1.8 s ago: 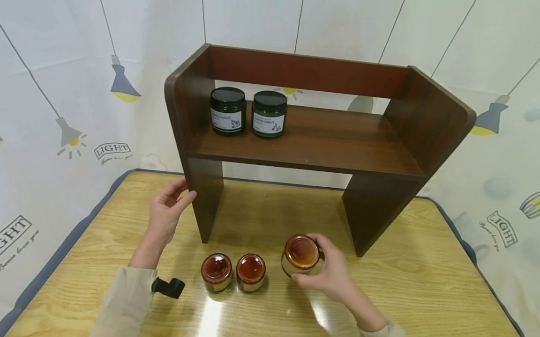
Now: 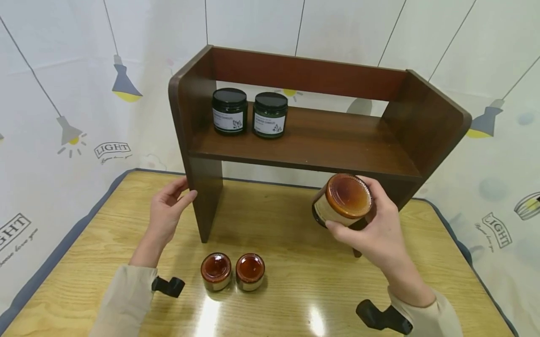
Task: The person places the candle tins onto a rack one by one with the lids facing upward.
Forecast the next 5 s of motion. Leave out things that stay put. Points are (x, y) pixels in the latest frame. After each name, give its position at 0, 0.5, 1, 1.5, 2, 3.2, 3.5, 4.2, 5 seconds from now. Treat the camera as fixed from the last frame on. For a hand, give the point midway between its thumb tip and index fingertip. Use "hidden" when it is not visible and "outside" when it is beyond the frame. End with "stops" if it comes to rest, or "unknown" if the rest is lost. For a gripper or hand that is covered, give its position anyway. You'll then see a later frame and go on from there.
amber candle jar with black lid: (343, 202) (350, 178) (347, 144) (343, 127) (335, 114) (316, 117) (312, 120) (306, 121) (307, 121)
right hand: (334, 201) (341, 179) (338, 147) (335, 130) (332, 118) (311, 108) (306, 111) (303, 112) (319, 118)

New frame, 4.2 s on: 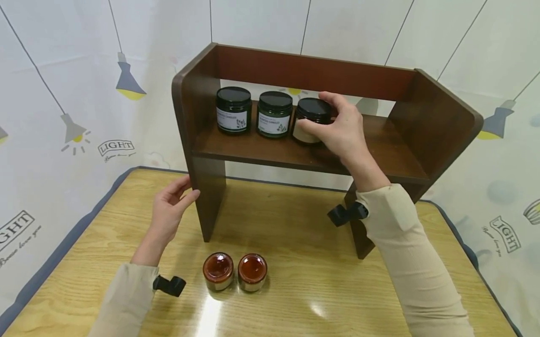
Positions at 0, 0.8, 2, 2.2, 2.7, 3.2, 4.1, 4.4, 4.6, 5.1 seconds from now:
right hand: (308, 112) (324, 118) (315, 184) (307, 197) (288, 223) (270, 246) (260, 265) (257, 266) (255, 267) (253, 269)

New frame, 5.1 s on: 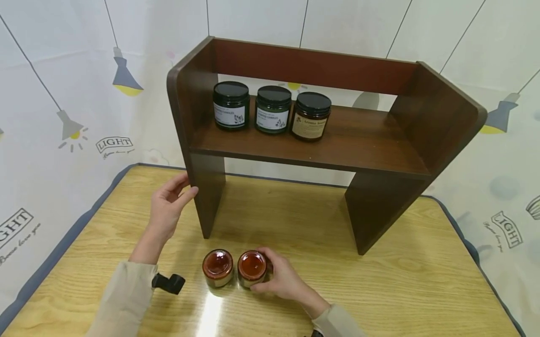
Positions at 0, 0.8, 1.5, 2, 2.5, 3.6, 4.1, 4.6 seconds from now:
amber candle jar with black lid: (251, 268) (257, 264) (270, 252) (287, 242) (316, 230) (369, 199) (390, 175) (393, 146)
right hand: (253, 266) (256, 261) (269, 249) (284, 240) (310, 228) (357, 200) (378, 176) (385, 147)

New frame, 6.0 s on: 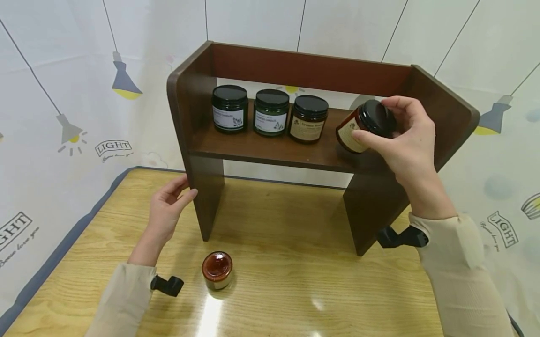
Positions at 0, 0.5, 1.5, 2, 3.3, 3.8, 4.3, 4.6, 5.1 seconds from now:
amber candle jar with black lid: (365, 126) (354, 124) (347, 124) stops
right hand: (364, 121) (348, 118) (343, 117) (357, 122) (315, 202) (292, 225) (264, 246) (253, 254) (240, 257)

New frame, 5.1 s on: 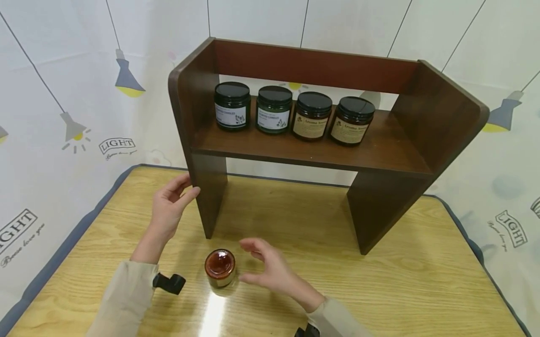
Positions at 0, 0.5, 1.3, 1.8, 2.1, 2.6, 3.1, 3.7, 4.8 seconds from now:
amber candle jar with black lid: (220, 268) (220, 268) (220, 268) (220, 267) (220, 268) (223, 269) (236, 258) (257, 248) (300, 237)
right hand: (243, 255) (235, 256) (230, 259) (225, 263) (225, 263) (227, 264) (239, 255) (258, 244) (298, 235)

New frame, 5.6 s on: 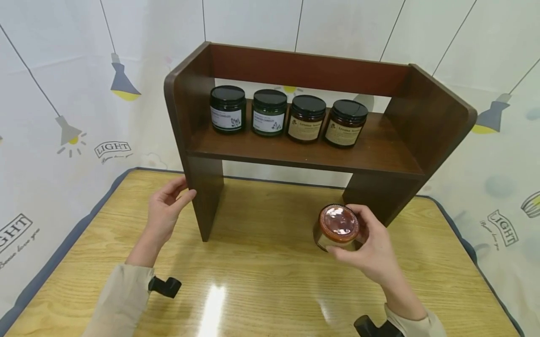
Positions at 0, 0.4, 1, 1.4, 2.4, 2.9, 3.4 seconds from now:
amber candle jar with black lid: (337, 228) (362, 217) (414, 179) (416, 150) (399, 129) (388, 128) (384, 129)
right hand: (332, 227) (355, 217) (402, 181) (407, 153) (393, 127) (380, 123) (375, 120)

